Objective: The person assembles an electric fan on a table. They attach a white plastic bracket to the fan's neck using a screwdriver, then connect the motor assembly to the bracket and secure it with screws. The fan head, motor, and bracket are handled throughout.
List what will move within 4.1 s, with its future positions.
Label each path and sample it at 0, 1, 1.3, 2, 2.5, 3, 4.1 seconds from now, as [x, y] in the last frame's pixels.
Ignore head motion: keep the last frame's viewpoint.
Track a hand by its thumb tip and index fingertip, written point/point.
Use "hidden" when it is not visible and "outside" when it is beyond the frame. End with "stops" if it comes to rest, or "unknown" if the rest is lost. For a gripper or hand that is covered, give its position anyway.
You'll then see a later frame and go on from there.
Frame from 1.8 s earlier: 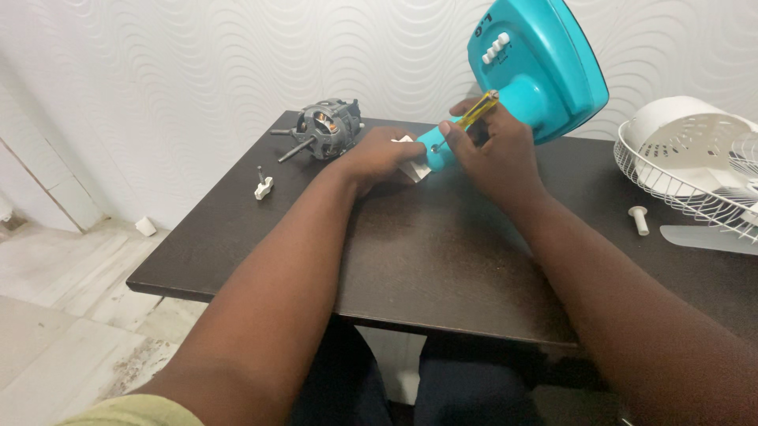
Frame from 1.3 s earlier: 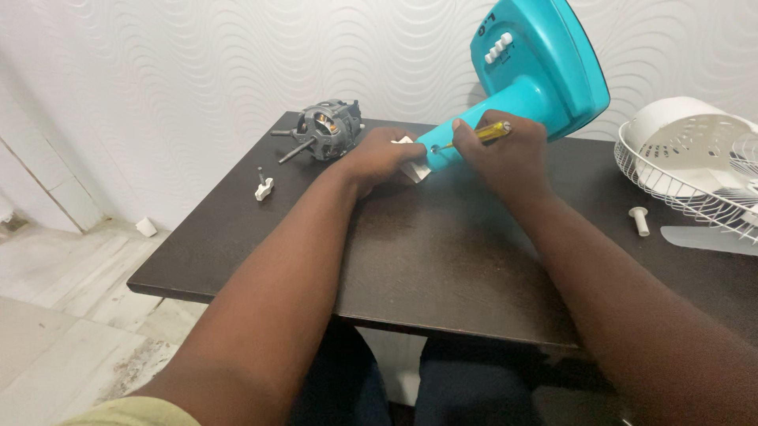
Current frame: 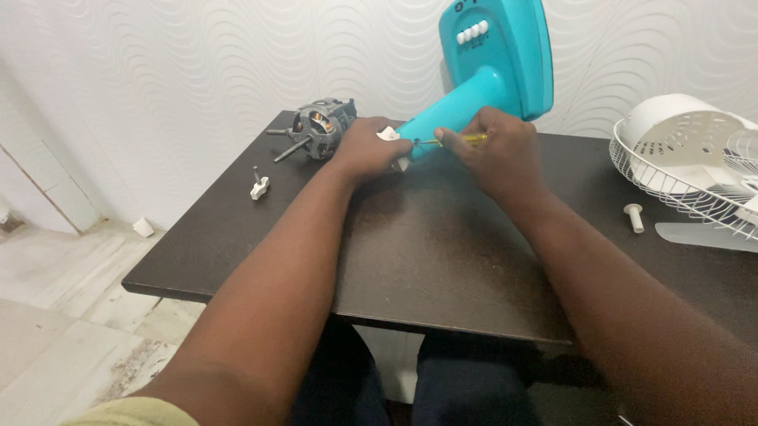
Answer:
teal fan stand: [487, 78] [477, 78] [490, 79] [498, 82] [500, 85] stops
yellow screwdriver: [462, 138] [451, 151] [437, 152] [429, 154] [428, 160] [426, 159] [426, 152]
white plastic bracket: [394, 146] [392, 140] [393, 141] [393, 142] [391, 140] [391, 133] [393, 128]
left hand: [407, 146]/[404, 131] [405, 147]/[399, 130] [407, 151]/[403, 130] [405, 152]/[402, 131] [410, 152]/[400, 136] [412, 146]/[405, 132] [421, 124]/[393, 130]
right hand: [442, 136]/[472, 145] [436, 155]/[458, 149] [442, 145]/[466, 167] [434, 152]/[450, 170] [428, 167]/[448, 174] [429, 159]/[433, 181] [433, 156]/[437, 172]

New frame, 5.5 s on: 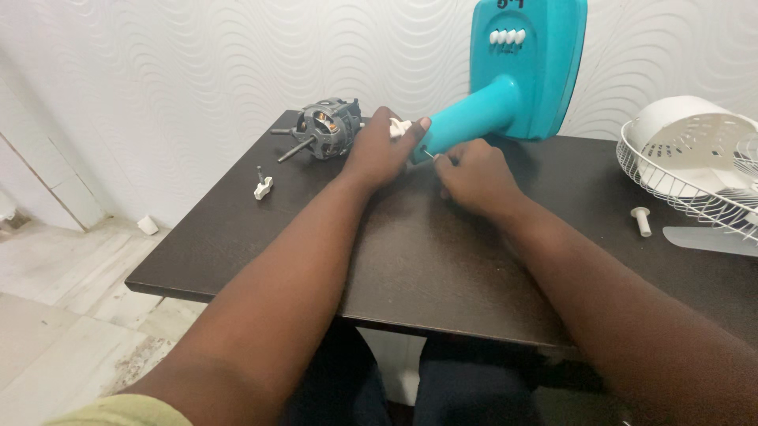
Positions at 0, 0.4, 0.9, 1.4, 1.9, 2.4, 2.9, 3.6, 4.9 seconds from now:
teal fan stand: [509, 88] [510, 88] [508, 87] [510, 88] [501, 86] [517, 87] [521, 86] [498, 92] [520, 100]
yellow screwdriver: [432, 156] [430, 154] [430, 156] [449, 171] [464, 171] [505, 128] [507, 128] [487, 173] [487, 173]
white plastic bracket: [399, 128] [396, 128] [395, 129] [399, 128] [390, 128] [396, 145] [404, 148] [417, 167] [413, 162]
left hand: [426, 124]/[399, 130] [423, 123]/[397, 130] [425, 123]/[398, 132] [426, 127]/[399, 133] [410, 124]/[390, 129] [408, 118]/[401, 131] [419, 110]/[414, 130] [425, 129]/[423, 145] [405, 115]/[417, 144]
right hand: [439, 158]/[442, 176] [437, 159]/[446, 160] [434, 162]/[441, 160] [440, 155]/[437, 172] [438, 146]/[450, 160] [476, 125]/[483, 150] [474, 115]/[480, 130] [478, 114]/[484, 133] [482, 114]/[477, 136]

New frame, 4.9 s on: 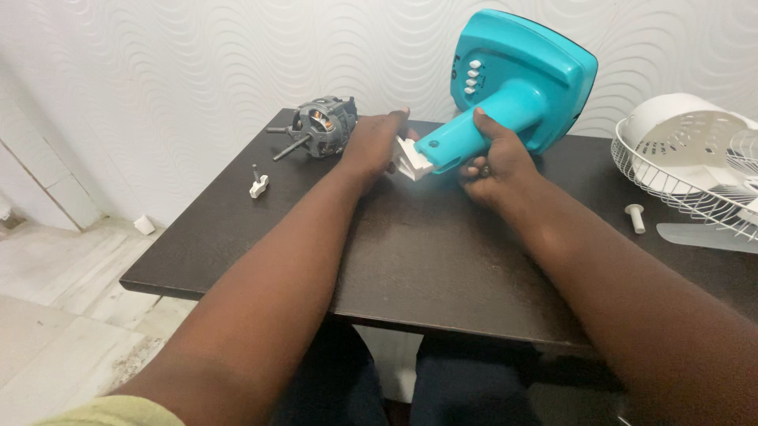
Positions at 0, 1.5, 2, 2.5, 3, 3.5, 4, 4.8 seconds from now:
teal fan stand: [518, 97] [525, 100] [530, 99] [532, 100] [529, 101] [536, 102] [546, 104] [549, 102]
yellow screwdriver: [484, 170] [480, 168] [482, 169] [482, 170] [480, 172] [480, 174] [508, 163] [557, 144]
white plastic bracket: [411, 160] [406, 160] [403, 156] [402, 160] [401, 155] [407, 157] [422, 159] [426, 168]
left hand: [403, 112]/[415, 141] [389, 125]/[385, 124] [389, 117]/[382, 121] [394, 126]/[385, 127] [438, 176]/[415, 149] [439, 180]/[419, 146] [448, 182]/[429, 143] [347, 134]/[304, 93]
right hand: [480, 111]/[475, 133] [474, 119]/[476, 132] [474, 112]/[482, 128] [469, 116]/[478, 134] [470, 118]/[473, 134] [477, 119]/[479, 131] [492, 118]/[495, 132] [528, 125]/[550, 147]

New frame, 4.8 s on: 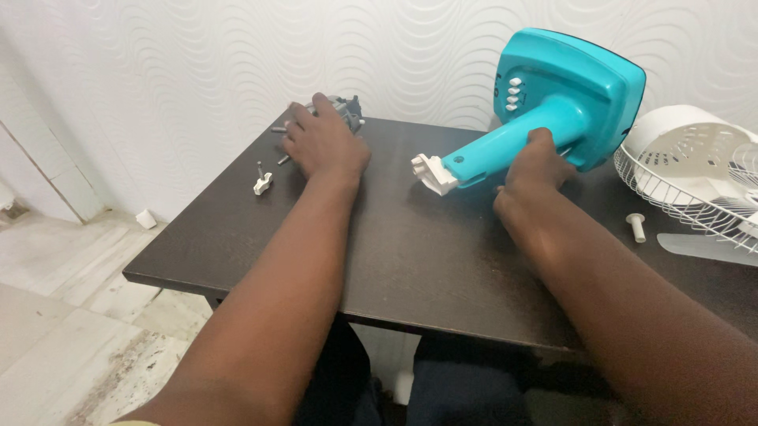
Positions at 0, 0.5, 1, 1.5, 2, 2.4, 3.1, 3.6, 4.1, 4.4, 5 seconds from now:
yellow screwdriver: [564, 154] [536, 106] [470, 126] [468, 129] [465, 131] [456, 131] stops
grey metal fan motor: [335, 118] [346, 120] [355, 119] [355, 118] [352, 109] [352, 90] [338, 107] [345, 119] [355, 114] [353, 110] [379, 114]
left hand: [354, 137]/[313, 94] [371, 138]/[324, 102] [376, 119]/[326, 109] [382, 141]/[327, 109] [379, 130]/[316, 109] [379, 94]/[329, 106] [308, 90]/[352, 114] [309, 103]/[356, 121] [314, 97]/[374, 116] [313, 92]/[371, 113] [346, 91]/[398, 119]
right hand: [536, 134]/[556, 157] [502, 119]/[525, 106] [451, 129]/[462, 124] [448, 134]/[458, 128] [446, 134]/[457, 129] [440, 137]/[450, 129] [438, 140]/[447, 131] [438, 141]/[447, 131] [438, 140]/[447, 130] [441, 138]/[450, 129] [435, 138]/[441, 118]

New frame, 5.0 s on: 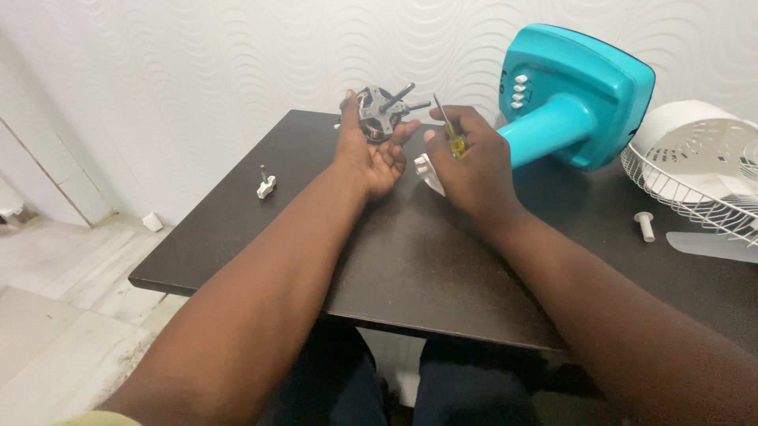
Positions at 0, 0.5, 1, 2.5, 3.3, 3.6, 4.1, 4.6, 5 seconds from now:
yellow screwdriver: [452, 134] [452, 132] [453, 132] [462, 127] [504, 102] [546, 230] [554, 232] [542, 235] [542, 235]
grey metal fan motor: [375, 114] [385, 117] [385, 118] [388, 130] stops
white plastic pin knob: [646, 226] [646, 226] [646, 226] [646, 226] [646, 226] [646, 226] [646, 226] [629, 236] [616, 244]
left hand: [343, 92]/[396, 119] [370, 92]/[408, 125] [381, 94]/[413, 139] [416, 129]/[379, 102] [397, 124]/[392, 101] [398, 131]/[392, 105] [401, 131]/[388, 105] [399, 128]/[385, 108] [395, 126]/[380, 110]
right hand: [431, 137]/[437, 117] [433, 136]/[435, 96] [426, 135]/[439, 96] [442, 128]/[441, 114] [503, 111]/[510, 134] [538, 193]/[552, 208] [543, 202]/[570, 214] [600, 226]/[624, 230] [607, 246]/[613, 253]

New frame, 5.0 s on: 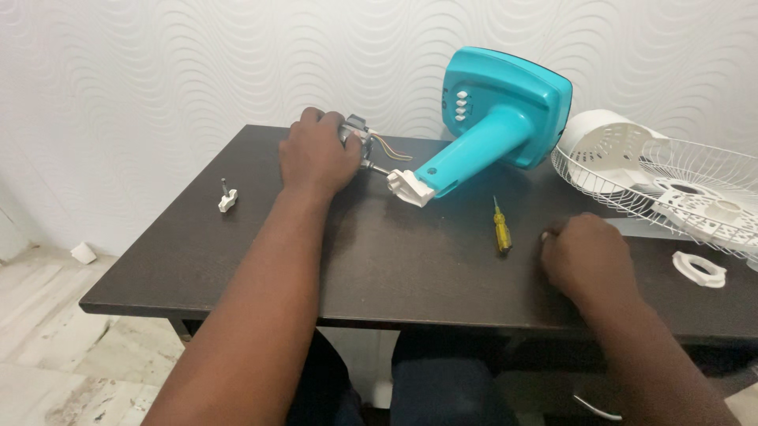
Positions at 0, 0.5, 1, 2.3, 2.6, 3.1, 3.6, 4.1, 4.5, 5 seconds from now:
grey metal fan motor: [352, 140] [353, 148] [353, 148] [324, 149] [314, 160] [328, 169] [329, 168] [306, 171] [312, 172] [307, 163]
white plastic pin knob: [554, 233] [542, 242] [492, 263] [291, 219] [275, 214] [281, 224] [275, 202] [259, 167] [289, 142] [276, 138]
left hand: [354, 137]/[339, 122] [374, 145]/[371, 129] [417, 239]/[406, 231] [294, 229]/[276, 225] [281, 223]/[267, 218] [285, 227]/[273, 221] [278, 203]/[264, 199] [267, 162]/[257, 164] [270, 137]/[279, 147] [268, 133]/[265, 142]
right hand: [546, 238]/[552, 244] [540, 252]/[548, 242] [490, 279]/[495, 271] [291, 187]/[302, 180] [321, 183]/[339, 196] [347, 185]/[359, 162] [348, 187]/[362, 161] [343, 165]/[342, 159] [353, 138]/[348, 141] [321, 188]/[369, 120]

